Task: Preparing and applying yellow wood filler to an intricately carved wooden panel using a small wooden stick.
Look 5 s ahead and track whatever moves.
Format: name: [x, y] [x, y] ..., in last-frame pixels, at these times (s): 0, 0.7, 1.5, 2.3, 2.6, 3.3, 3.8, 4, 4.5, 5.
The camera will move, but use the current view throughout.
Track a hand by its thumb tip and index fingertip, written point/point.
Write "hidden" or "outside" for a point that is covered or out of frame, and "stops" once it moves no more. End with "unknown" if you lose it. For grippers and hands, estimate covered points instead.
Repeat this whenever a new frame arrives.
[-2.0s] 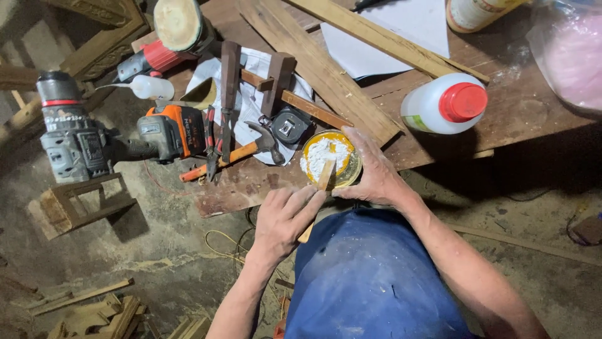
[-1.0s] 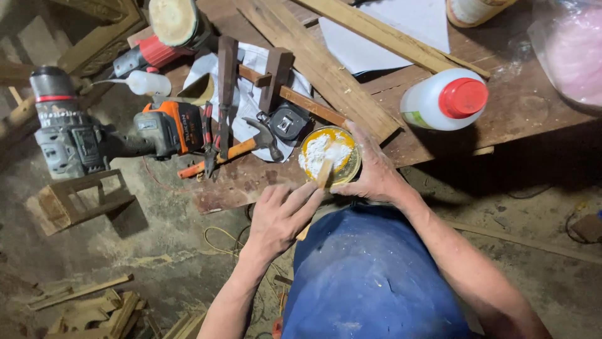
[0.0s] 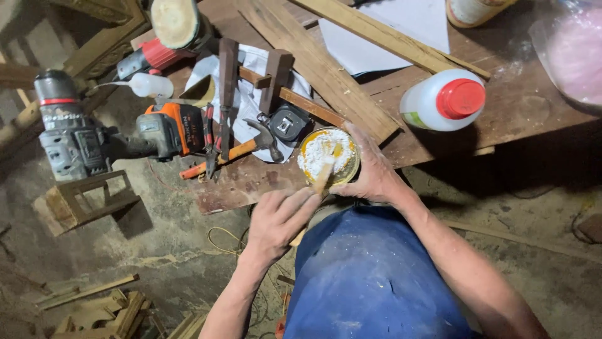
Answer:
small flat wooden stick: [311, 202] [296, 211] [305, 176] [316, 183] [316, 179] [325, 186] [311, 181] [314, 197] [302, 188] [299, 204]
left hand: [308, 210]/[316, 199] [302, 213]/[304, 200] [309, 179]/[307, 168] [318, 190]/[326, 183] [316, 187]/[324, 176] [326, 198]/[333, 182] [309, 191]/[319, 178] [311, 207]/[320, 195] [304, 199]/[309, 186] [296, 216]/[307, 203]

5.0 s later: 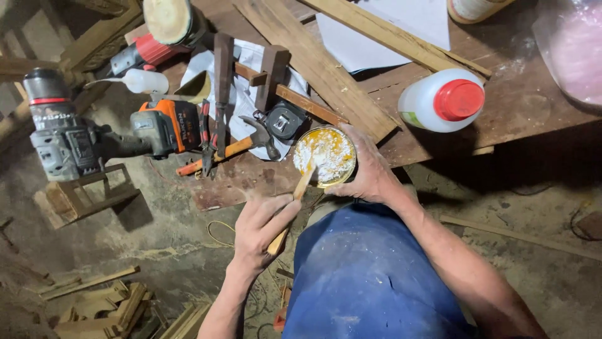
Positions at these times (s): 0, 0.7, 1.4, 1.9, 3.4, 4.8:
small flat wooden stick: [293, 207] [306, 198] [309, 186] [312, 193] [303, 192] [311, 184]
left hand: [289, 219]/[301, 206] [304, 210]/[313, 195] [306, 201]/[317, 184] [306, 203]/[319, 189] [300, 204]/[310, 192] [312, 198]/[319, 180]

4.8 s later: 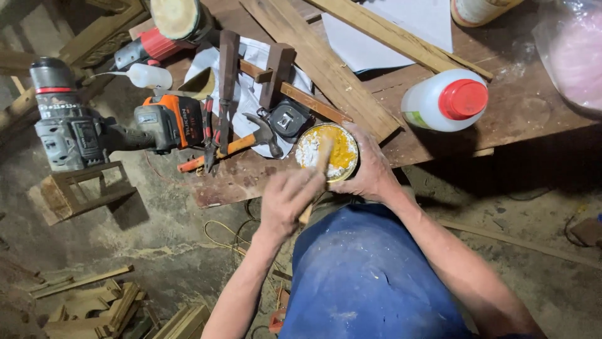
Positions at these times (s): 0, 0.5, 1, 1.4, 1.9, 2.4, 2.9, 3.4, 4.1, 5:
small flat wooden stick: [316, 181] [307, 190] [291, 192] [287, 198] [274, 191] [279, 176] [278, 165] [275, 169] [287, 161] [286, 178]
left hand: [317, 194]/[324, 177] [308, 207]/[315, 186] [291, 201]/[297, 190] [287, 206]/[292, 197] [274, 195]/[275, 183] [285, 180]/[283, 169] [278, 168]/[278, 156] [268, 171]/[273, 173] [285, 165]/[282, 156] [288, 184]/[286, 173]

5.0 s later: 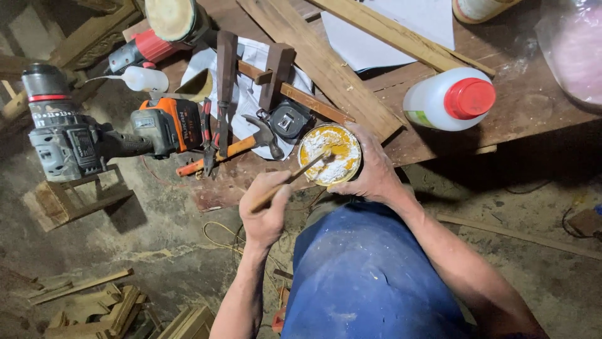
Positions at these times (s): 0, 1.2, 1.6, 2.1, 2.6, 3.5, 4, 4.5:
small flat wooden stick: [291, 181] [325, 183] [331, 191] [311, 195] [306, 178] [310, 192] [309, 185] [320, 200]
left hand: [292, 187]/[290, 175] [325, 194]/[333, 182] [327, 202]/[338, 189] [306, 215]/[317, 199] [304, 188]/[312, 175] [306, 204]/[318, 190] [305, 196]/[315, 180] [318, 213]/[327, 197]

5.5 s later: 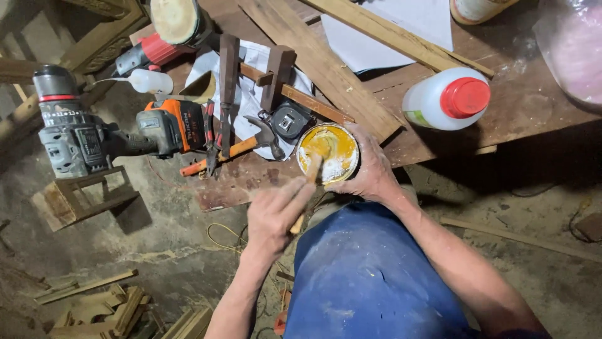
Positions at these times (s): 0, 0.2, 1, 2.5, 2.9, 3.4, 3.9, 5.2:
small flat wooden stick: [307, 191] [297, 195] [303, 185] [282, 173] [302, 167] [279, 154] [296, 166] [294, 193]
left hand: [306, 205]/[312, 190] [292, 214]/[301, 198] [304, 197]/[311, 181] [288, 175]/[287, 170] [308, 170]/[307, 161] [282, 158]/[280, 148] [297, 168]/[300, 162] [289, 203]/[300, 191]

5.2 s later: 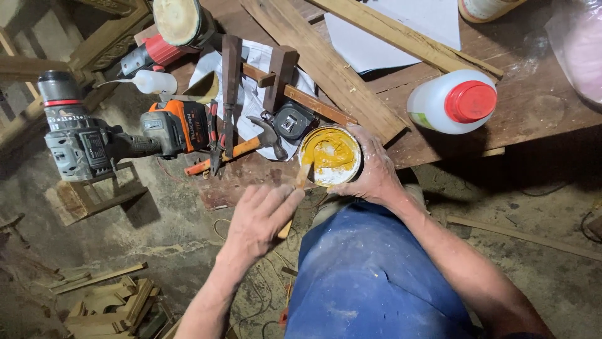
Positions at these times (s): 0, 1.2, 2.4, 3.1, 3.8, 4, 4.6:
small flat wooden stick: [295, 197] [321, 207] [267, 163] [279, 174] [290, 172] [270, 181] [276, 170]
left hand: [291, 206]/[301, 194] [321, 216]/[328, 203] [268, 164]/[271, 158] [276, 176]/[277, 169] [294, 174]/[304, 174] [276, 183]/[274, 182] [281, 172]/[280, 164]

